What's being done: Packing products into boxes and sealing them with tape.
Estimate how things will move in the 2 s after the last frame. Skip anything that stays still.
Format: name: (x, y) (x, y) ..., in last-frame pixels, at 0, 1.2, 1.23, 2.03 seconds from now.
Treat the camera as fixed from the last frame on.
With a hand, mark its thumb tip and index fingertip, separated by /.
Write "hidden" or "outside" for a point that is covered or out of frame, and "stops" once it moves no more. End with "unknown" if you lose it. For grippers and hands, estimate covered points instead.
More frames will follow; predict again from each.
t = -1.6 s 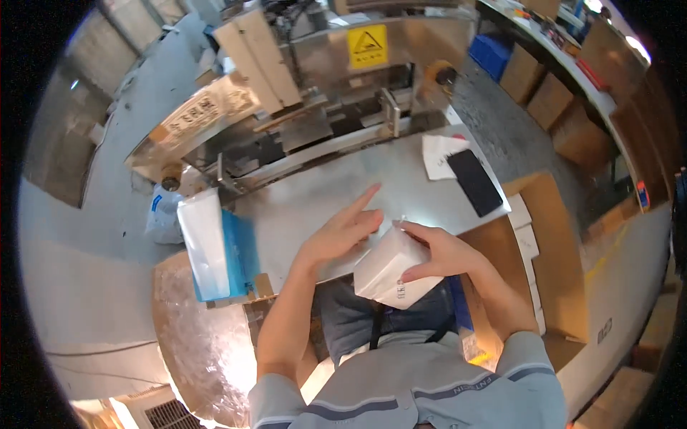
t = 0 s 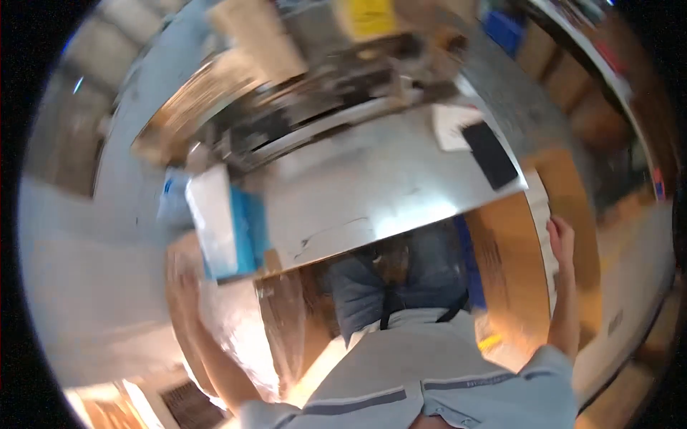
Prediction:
clear plastic bag: hidden (374, 260) (376, 259) (379, 273)
left hand: (196, 274)/(195, 267) (357, 264)/(359, 265) (360, 264)/(363, 266) (353, 271)/(352, 268)
right hand: (554, 224)/(555, 221) (394, 224)/(399, 224) (393, 223)/(398, 222) (416, 273)/(411, 266)

